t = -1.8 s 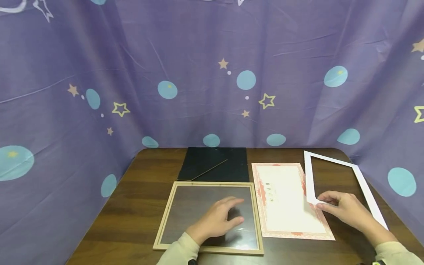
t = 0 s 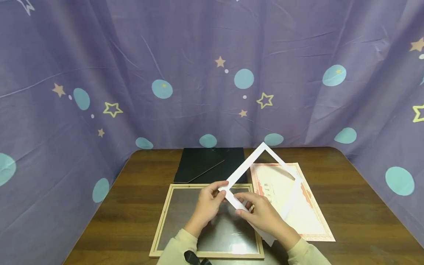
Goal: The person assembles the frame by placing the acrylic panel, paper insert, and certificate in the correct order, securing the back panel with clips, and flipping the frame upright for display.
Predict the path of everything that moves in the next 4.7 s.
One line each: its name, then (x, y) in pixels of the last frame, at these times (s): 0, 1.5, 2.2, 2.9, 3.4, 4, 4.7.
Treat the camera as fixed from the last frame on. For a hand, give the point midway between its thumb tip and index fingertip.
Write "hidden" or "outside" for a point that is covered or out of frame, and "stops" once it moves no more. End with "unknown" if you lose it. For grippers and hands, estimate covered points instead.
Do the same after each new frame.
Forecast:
white paper mat insert: (262, 190) (235, 184) (234, 194) (222, 193) (211, 201) (213, 213) (217, 216)
left hand: (222, 188) (179, 167) (179, 173) (177, 195) (166, 202) (168, 210) (173, 215)
right hand: (230, 204) (275, 172) (269, 181) (256, 186) (247, 202) (248, 208) (250, 211)

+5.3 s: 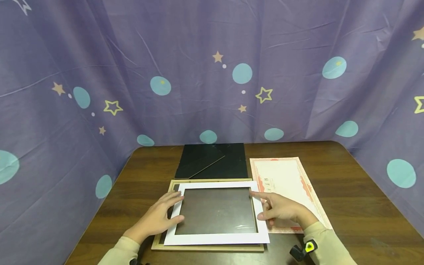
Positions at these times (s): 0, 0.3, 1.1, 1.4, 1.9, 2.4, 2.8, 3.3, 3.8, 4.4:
right hand: (249, 205) (248, 204) (242, 205) (241, 205) (239, 204) (238, 204) (238, 204) (238, 205) (241, 199) (240, 208)

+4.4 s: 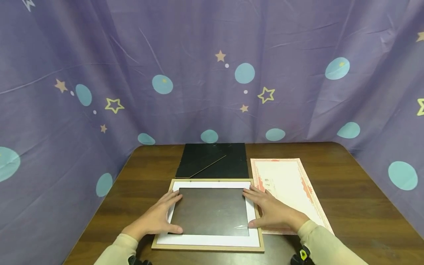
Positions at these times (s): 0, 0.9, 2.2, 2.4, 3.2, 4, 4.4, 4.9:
white paper mat insert: (210, 211) (220, 212) (233, 214) stops
red-bordered certificate: (289, 194) hidden (307, 197) (307, 197) (314, 194) (313, 193) (311, 192) (295, 189)
wooden picture frame with clear panel: (210, 212) (220, 214) (233, 216) stops
left hand: (178, 212) (187, 218) (199, 218) (202, 214) (238, 207) (280, 204) (289, 204) (265, 198)

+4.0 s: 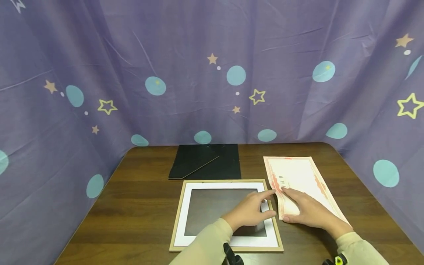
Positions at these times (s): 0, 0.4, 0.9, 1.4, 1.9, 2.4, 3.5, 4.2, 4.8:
red-bordered certificate: (302, 190) (300, 189) (284, 187) (260, 185) (251, 184) (244, 186) (244, 188) (249, 170) (252, 175)
left hand: (270, 201) (279, 201) (256, 196) (227, 182) (216, 176) (208, 170) (220, 173) (211, 169) (190, 160)
right hand: (277, 202) (276, 202) (260, 205) (231, 193) (224, 190) (229, 184) (234, 178) (266, 163) (274, 165)

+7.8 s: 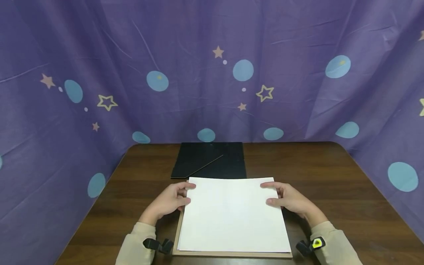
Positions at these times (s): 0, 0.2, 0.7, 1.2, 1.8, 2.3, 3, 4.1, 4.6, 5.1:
left hand: (189, 193) (188, 194) (188, 196) (187, 197) (187, 196) (186, 196) (186, 197) (187, 196) (188, 189) (206, 207)

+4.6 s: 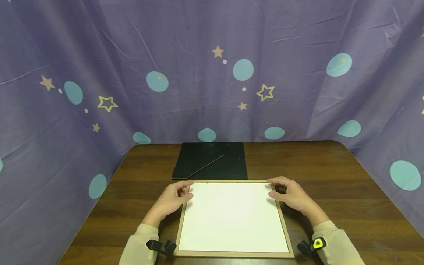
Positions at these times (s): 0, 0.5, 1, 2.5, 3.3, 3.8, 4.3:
left hand: (189, 190) (207, 207) (206, 209) (201, 206) (176, 175) stops
right hand: (263, 188) (257, 196) (257, 197) (259, 196) (258, 190) (240, 171) (238, 170)

